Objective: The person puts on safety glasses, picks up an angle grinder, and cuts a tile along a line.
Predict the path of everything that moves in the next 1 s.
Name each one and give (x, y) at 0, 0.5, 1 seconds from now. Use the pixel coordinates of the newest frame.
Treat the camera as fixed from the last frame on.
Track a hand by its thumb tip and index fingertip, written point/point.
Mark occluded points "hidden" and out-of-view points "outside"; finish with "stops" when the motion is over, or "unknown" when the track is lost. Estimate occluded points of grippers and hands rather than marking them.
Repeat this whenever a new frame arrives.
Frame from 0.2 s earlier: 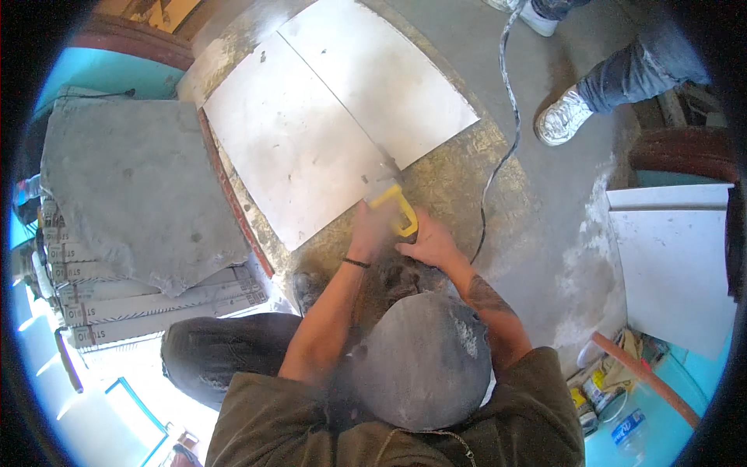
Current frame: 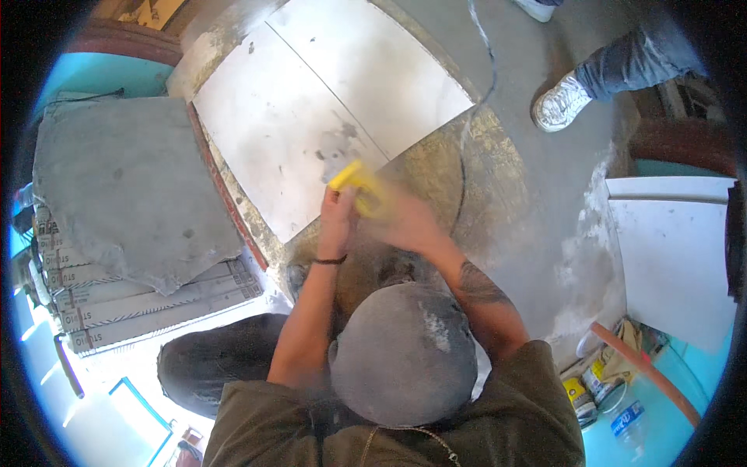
yellow corded angle grinder: (354, 181) (304, 173) (349, 53)
left hand: (353, 183)/(355, 171) (298, 180)/(316, 166) (287, 182)/(297, 179)
right hand: (370, 224)/(375, 188) (331, 214)/(337, 181) (377, 85)/(381, 56)

